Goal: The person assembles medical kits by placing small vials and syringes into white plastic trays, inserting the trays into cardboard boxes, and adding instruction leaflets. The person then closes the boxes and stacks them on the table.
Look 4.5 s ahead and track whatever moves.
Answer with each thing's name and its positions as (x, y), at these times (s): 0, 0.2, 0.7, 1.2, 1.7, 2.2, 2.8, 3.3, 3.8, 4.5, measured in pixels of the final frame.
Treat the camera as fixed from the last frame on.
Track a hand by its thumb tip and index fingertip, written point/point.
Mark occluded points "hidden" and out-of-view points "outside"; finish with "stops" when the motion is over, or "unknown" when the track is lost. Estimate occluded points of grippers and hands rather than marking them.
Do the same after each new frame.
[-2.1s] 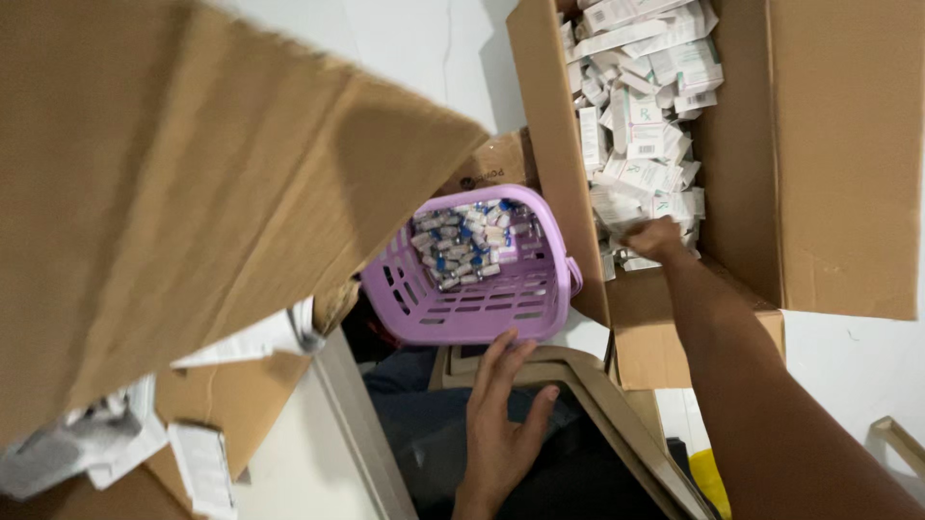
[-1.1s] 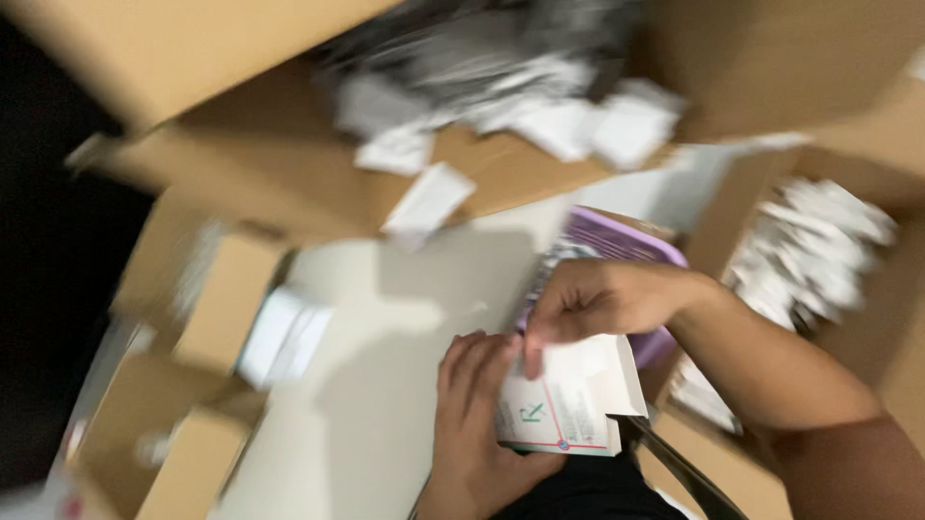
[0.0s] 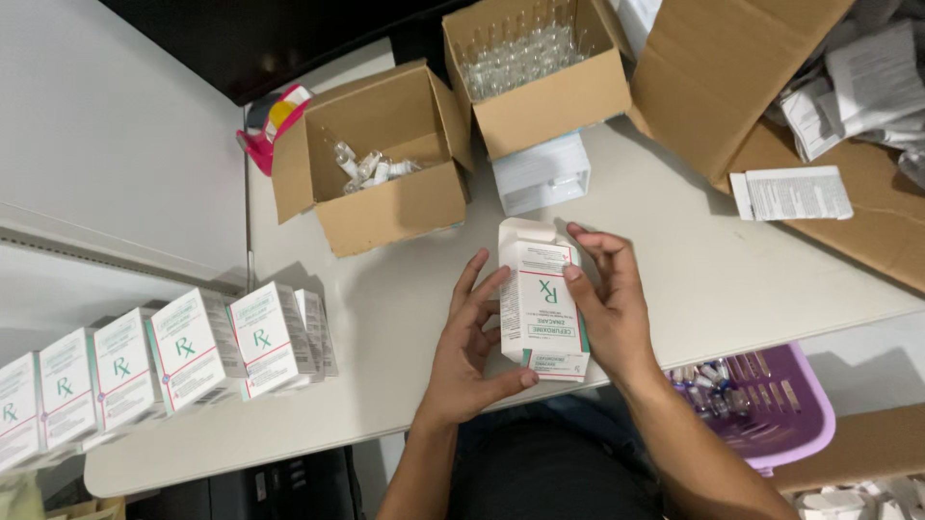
white Rx medicine carton: (543, 303) (532, 293) (534, 304) (485, 319) (506, 312) (501, 277) (498, 332) (529, 342) (543, 351) (536, 357)
left hand: (537, 377)/(506, 273) (522, 344)/(492, 274) (501, 324)/(490, 286) (494, 326)/(453, 314) (505, 343)/(455, 322) (544, 356)/(471, 285) (518, 354)/(444, 305) (514, 338)/(489, 298) (527, 344)/(501, 299) (515, 336)/(504, 298)
right hand: (571, 272)/(573, 249) (566, 273)/(558, 245) (554, 304)/(554, 253) (527, 326)/(527, 278) (535, 314)/(544, 296) (548, 318)/(565, 274) (541, 330)/(560, 308) (550, 338)/(546, 293) (576, 298)/(564, 286) (548, 315)/(545, 301)

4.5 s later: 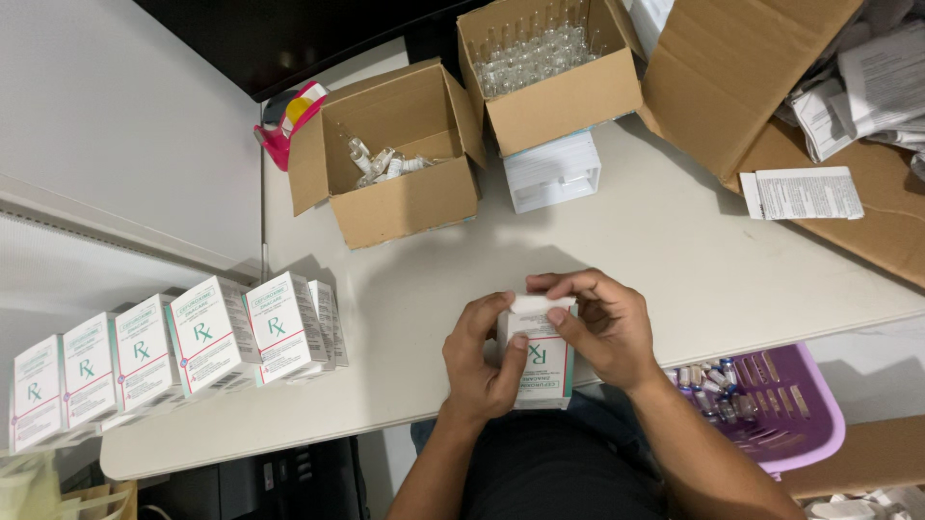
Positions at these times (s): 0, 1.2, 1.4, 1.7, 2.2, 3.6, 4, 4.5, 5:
white Rx medicine carton: (539, 354) (521, 299) (495, 319) (505, 327) (520, 315) (482, 319) (472, 314) (484, 336) (480, 333)
left hand: (519, 333)/(508, 294) (519, 337)/(435, 270) (519, 363)/(425, 277) (554, 359)/(470, 281) (524, 350)/(477, 287) (480, 360)/(441, 291) (469, 358)/(425, 296) (479, 382)/(445, 305) (479, 382)/(440, 304)
right hand: (552, 313)/(549, 298) (564, 294)/(558, 248) (542, 329)/(517, 288) (526, 341)/(513, 282) (572, 294)/(578, 265) (538, 351)/(545, 339) (533, 340)/(533, 326) (532, 385)/(524, 296) (527, 383)/(522, 290)

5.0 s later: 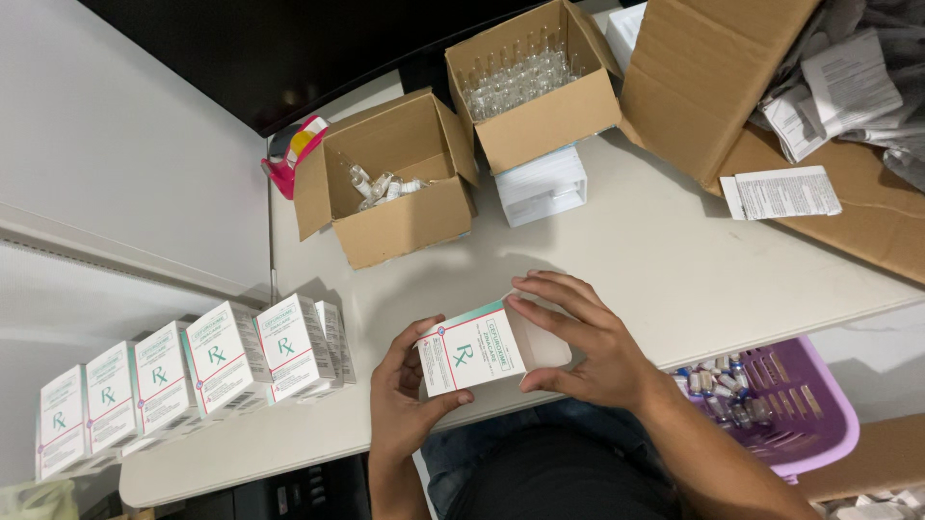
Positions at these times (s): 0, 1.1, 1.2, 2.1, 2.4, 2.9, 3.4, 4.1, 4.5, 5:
white Rx medicine carton: (474, 348) (452, 320) (452, 315) (426, 316) stops
stack of white plastic trays: (541, 185) (541, 185) (541, 185) (555, 200) (545, 229) (524, 236) (518, 239) (522, 235) (519, 233) (521, 242)
left hand: (476, 398)/(436, 322) (451, 360)/(403, 305) (444, 349)/(403, 304) (573, 254)/(518, 171) (560, 247)/(504, 177) (545, 239)/(510, 183) (535, 236)/(510, 187) (525, 236)/(505, 185) (528, 238)/(504, 184) (540, 250)/(514, 188)
right hand: (521, 396)/(512, 304) (520, 367)/(513, 286) (534, 355)/(524, 287) (572, 179)/(571, 165) (560, 193)/(551, 192) (547, 228)/(547, 227) (545, 226)/(540, 231) (547, 236)/(546, 191) (544, 249)/(543, 205) (552, 257)/(551, 230)

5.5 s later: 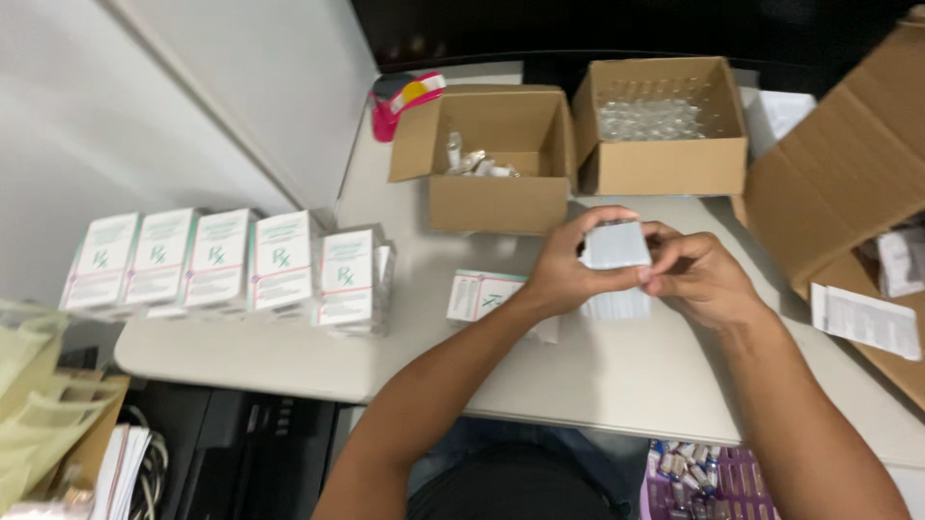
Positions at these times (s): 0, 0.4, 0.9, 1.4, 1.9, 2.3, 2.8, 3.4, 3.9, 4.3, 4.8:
stack of white plastic trays: (616, 267) (615, 273) (619, 273) (665, 283) (647, 245) (629, 221) stops
single white plastic tray: hidden hidden (670, 267) (709, 234) (710, 205) (673, 233) (656, 246) (644, 252) (657, 251) (668, 239) (657, 221)
left hand: (641, 276)/(631, 219) (645, 280)/(640, 225) (632, 275)/(628, 222) (657, 314)/(652, 249) (625, 274)/(623, 241) (640, 258)/(633, 219) (617, 255)/(628, 223) (615, 260)/(639, 229) (623, 260)/(636, 231) (625, 255)/(626, 224) (624, 245)/(623, 205)
right hand: (649, 289)/(653, 276) (656, 291)/(660, 281) (695, 256)/(675, 253) (733, 205)/(720, 213) (740, 201)/(738, 209) (719, 238)/(716, 228) (702, 248)/(698, 242) (691, 253)/(684, 249) (703, 240)/(694, 234) (709, 253)/(695, 224) (684, 251)/(663, 226)

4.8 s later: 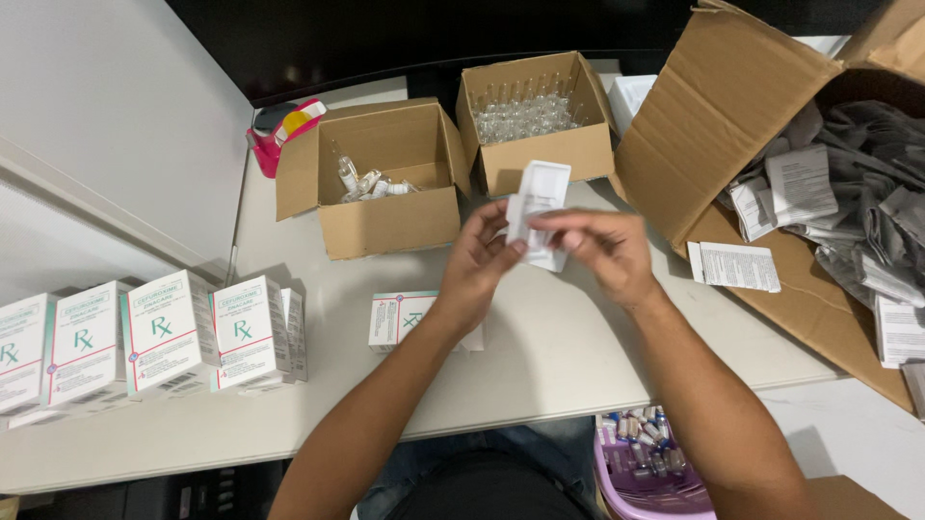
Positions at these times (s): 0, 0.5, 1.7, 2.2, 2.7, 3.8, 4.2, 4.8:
single white plastic tray: (539, 214) (536, 239) (542, 316) stops
left hand: (517, 240)/(511, 203) (523, 260)/(517, 224) (357, 135)/(359, 128) (371, 177)/(371, 168) (391, 189)/(394, 180) (408, 200)/(413, 181) (402, 187)/(409, 178) (394, 187)/(387, 175)
right hand: (566, 237)/(546, 218) (598, 205)/(580, 201) (513, 247)/(511, 243) (522, 240)/(520, 237) stops

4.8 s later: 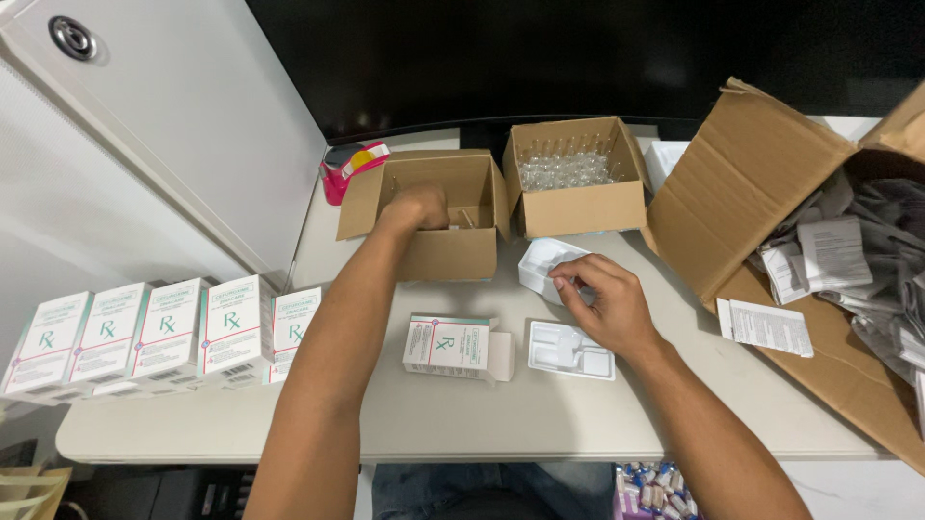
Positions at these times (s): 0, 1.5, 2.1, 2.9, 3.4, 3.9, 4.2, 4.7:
white-labelled glass ampoule: hidden (560, 279) (562, 269) (595, 342) (571, 340) (576, 333) (571, 333) (563, 330)
left hand: (442, 225)/(437, 214) (557, 272)/(572, 244) (553, 269)/(551, 252) (556, 333)/(562, 312) (575, 345)/(583, 329) (572, 343)/(584, 322) (564, 348)/(566, 322) (548, 338)/(556, 321)
right hand: (559, 281)/(556, 275) (562, 291)/(566, 268) (568, 285)/(570, 258) (604, 361)/(614, 341) (573, 369)/(589, 355) (614, 341)/(619, 321) (611, 341)/(615, 328) (609, 344)/(614, 334)

